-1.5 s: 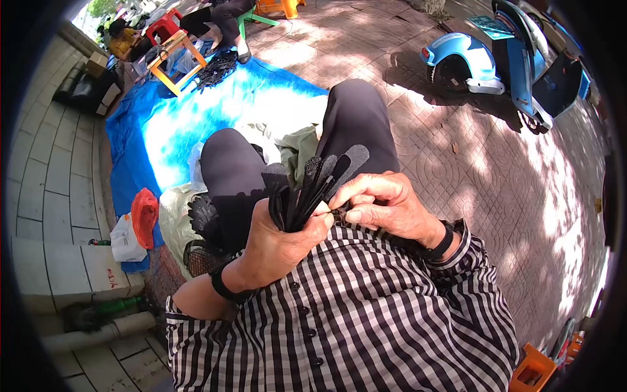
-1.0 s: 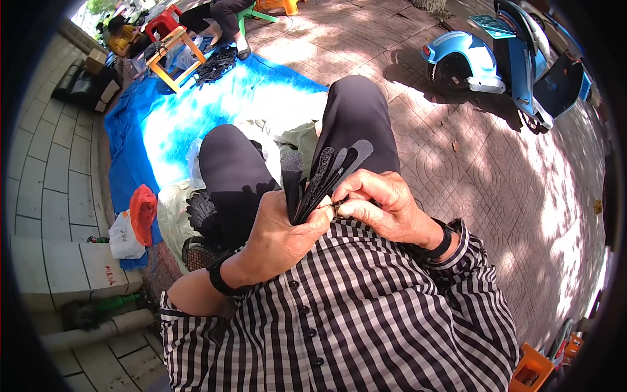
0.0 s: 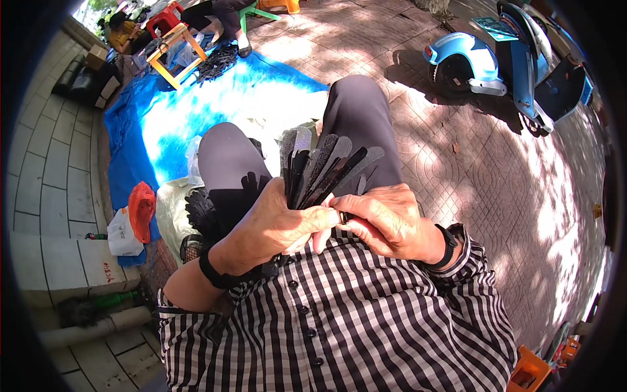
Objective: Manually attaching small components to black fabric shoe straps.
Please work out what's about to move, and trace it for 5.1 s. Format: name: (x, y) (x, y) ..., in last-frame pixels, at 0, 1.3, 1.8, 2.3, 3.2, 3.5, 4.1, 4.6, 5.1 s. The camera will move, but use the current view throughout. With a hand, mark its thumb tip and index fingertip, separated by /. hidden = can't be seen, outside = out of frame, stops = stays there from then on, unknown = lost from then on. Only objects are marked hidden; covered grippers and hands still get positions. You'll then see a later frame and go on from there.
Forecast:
bunch of black fabric straps: (312, 176) (312, 187) (311, 187) (319, 187) (325, 199) (322, 200) (327, 193) (322, 190) (334, 192)
small metal buckle: (343, 217) (357, 220) (357, 223) (353, 224) (352, 227) (346, 224) (355, 221) stops
left hand: (338, 211)/(332, 220) (339, 225)/(339, 225) (342, 229)/(340, 231) (343, 223)/(341, 225) (338, 225)/(334, 227) (338, 228)/(334, 228) (346, 219)/(348, 228) (343, 223)/(347, 226) (351, 229)/(346, 239)
right hand: (343, 224)/(339, 203) (353, 233)/(350, 216) (357, 235)/(351, 216) (359, 232)/(357, 211) (358, 236)/(355, 215) (358, 226)/(350, 219) (360, 220)/(359, 218) (362, 222)/(355, 220) (360, 223)/(365, 217)

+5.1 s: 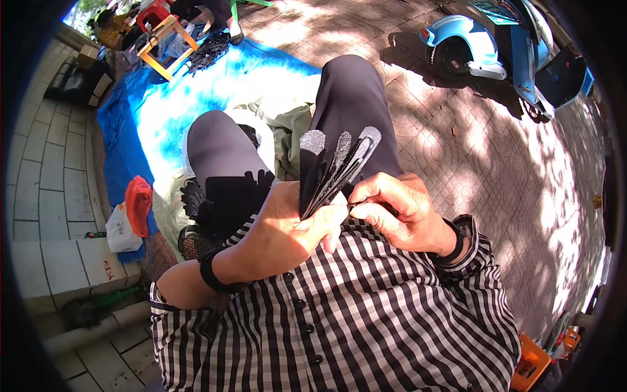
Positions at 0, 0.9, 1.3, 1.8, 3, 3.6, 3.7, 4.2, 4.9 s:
bunch of black fabric straps: (325, 176) (307, 161) (309, 164) (310, 174) (314, 195) (315, 191) (315, 189) (319, 191) (320, 205)
single black fabric strap: hidden (345, 202) (345, 202) (345, 205) (342, 224) hidden hidden hidden hidden
small metal buckle: (351, 207) (353, 199) (355, 197) (357, 199) (350, 225) (345, 218) (341, 217) (337, 211) hidden
left hand: (345, 215)/(340, 226) (334, 194)/(335, 210) (335, 198)/(337, 210) (337, 210)/(337, 214) (338, 232)/(336, 232) (334, 220)/(328, 222) (333, 218)/(329, 218) (326, 221)/(320, 217) (325, 223)/(324, 219)
right hand: (355, 209)/(359, 202) (363, 185)/(347, 190) (355, 214)/(346, 191) (356, 211)/(351, 192) (354, 233)/(355, 216) (354, 217)/(343, 211) (350, 214)/(341, 205) (347, 217)/(341, 207) (340, 223)/(345, 211)

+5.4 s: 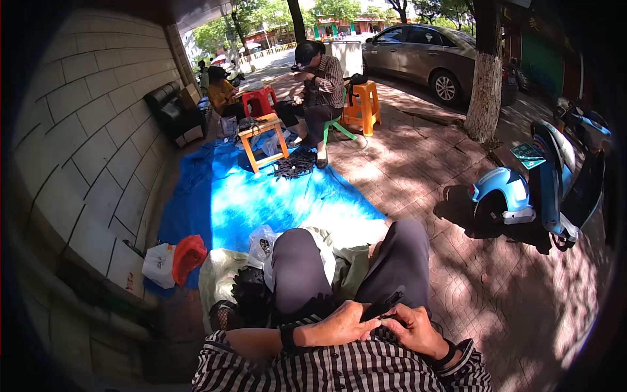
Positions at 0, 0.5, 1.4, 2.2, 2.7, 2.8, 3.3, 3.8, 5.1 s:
bunch of black fabric straps: (380, 307) (378, 289) (382, 276) (377, 280) (376, 286) (368, 277) (377, 276) (380, 279) (381, 283)
single black fabric strap: hidden hidden (399, 295) (391, 296) (389, 304) (385, 291) (393, 281) (396, 286) (394, 292)
small metal buckle: hidden hidden (406, 285) (391, 296) (390, 304) (386, 291) (390, 284) (392, 288) (392, 293)
left hand: (382, 322)/(373, 326) (385, 305)/(369, 317) (391, 300)/(390, 298) (392, 301)/(387, 296) (387, 310)/(389, 307) (383, 301)/(385, 297) (388, 291)/(390, 297) (390, 295)/(390, 300) (386, 298)/(388, 299)
right hand: (385, 323)/(386, 315) (387, 316)/(389, 308) (416, 284)/(402, 284) (407, 287)/(399, 304) (410, 280)/(408, 294) (418, 279)/(415, 283) (407, 281)/(403, 277) (410, 282)/(407, 287) (404, 290)/(403, 297)

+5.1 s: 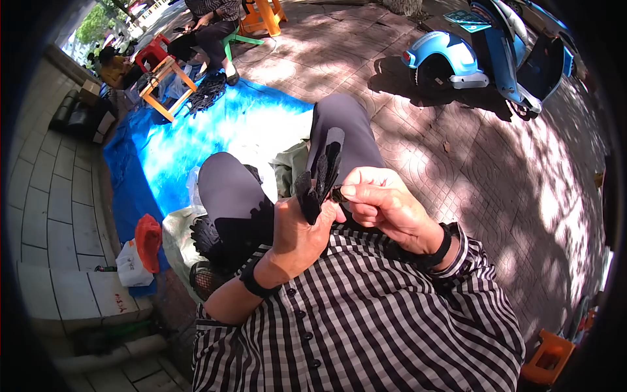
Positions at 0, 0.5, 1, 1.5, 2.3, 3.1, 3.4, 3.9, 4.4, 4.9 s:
bunch of black fabric straps: (318, 186) (318, 193) (328, 208) (330, 214) (316, 174) (331, 181) (220, 172) (214, 257) (198, 253) (190, 233)
single black fabric strap: (338, 194) (342, 198) (346, 207) hidden hidden hidden (234, 163) hidden hidden hidden
left hand: (332, 203)/(336, 203) (337, 208)/(342, 203) (342, 222)/(344, 220) (347, 230)/(349, 218) (333, 191)/(331, 204) (344, 197)/(341, 205) (243, 183)/(240, 183) (224, 255)/(229, 258) (205, 245)/(207, 246) (196, 227)/(204, 220)
right hand: (349, 189)/(351, 197) (350, 197)/(339, 187) (351, 215)/(344, 204) (356, 213)/(355, 210) (367, 182)/(364, 182) (348, 185)/(345, 182) (329, 159)/(325, 165) (327, 191)/(323, 189) (323, 198)/(320, 194) (314, 191)/(312, 196)

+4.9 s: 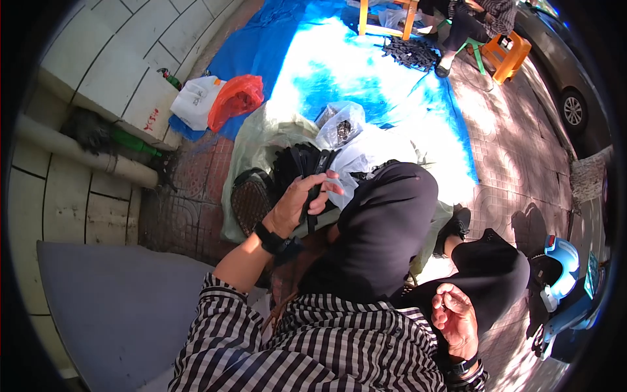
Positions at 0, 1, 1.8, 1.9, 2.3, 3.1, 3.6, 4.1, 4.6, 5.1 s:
bunch of black fabric straps: (309, 171) (456, 289) (458, 270) (454, 273) (456, 281) (469, 275) (474, 285) (460, 288) (452, 280) (442, 279)
single black fabric strap: hidden (467, 314) (467, 283) (465, 285) (471, 285) (481, 283) (481, 295) (469, 296) (462, 289) (456, 292)
small metal buckle: hidden hidden (469, 307) (468, 307) (453, 307) (463, 304) (464, 317) (451, 318) (449, 316) (471, 309)
left hand: (322, 176)/(335, 177) (458, 314)/(451, 315) (454, 294)/(449, 298) (453, 302)/(449, 302) (451, 301)/(454, 288) (466, 297)/(460, 306) (467, 308)/(456, 320) (458, 311)/(450, 317) (448, 310)/(451, 304) (428, 308)/(443, 305)
right hand: (449, 294)/(442, 291) (485, 312)/(477, 314) (497, 297)/(475, 289) (499, 297)/(476, 287) (490, 300)/(465, 287) (460, 320)/(479, 303) (458, 320)/(470, 320) (448, 321)/(455, 324) (448, 323)/(457, 316) (469, 317)/(474, 309)

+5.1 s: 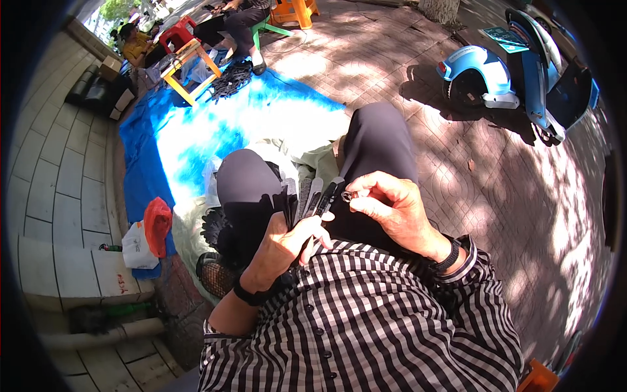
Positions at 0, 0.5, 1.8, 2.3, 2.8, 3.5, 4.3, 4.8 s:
bunch of black fabric straps: (299, 204) (297, 209) (316, 204) (317, 207) (318, 205) (288, 191) (301, 192) (300, 204)
single black fabric strap: (328, 199) (333, 213) (353, 219) (351, 220) (356, 222) (363, 204) (345, 214) (349, 218)
small metal buckle: (347, 196) (349, 197) (365, 208) (363, 208) (350, 227) (358, 211) (354, 214) (358, 221)
left hand: (318, 232)/(329, 217) (315, 230)/(327, 238) (336, 231)/(346, 248) (336, 231)/(342, 249) (344, 232)/(350, 251) (311, 197)/(329, 200) (329, 203)/(336, 218) (331, 215)/(337, 223)
right hand: (353, 202)/(352, 193) (358, 204)/(352, 195) (365, 221)/(355, 205) (370, 215)/(356, 201) (359, 233)/(352, 220) (361, 205)/(359, 202) (350, 225)/(354, 204) (357, 227)/(360, 211)

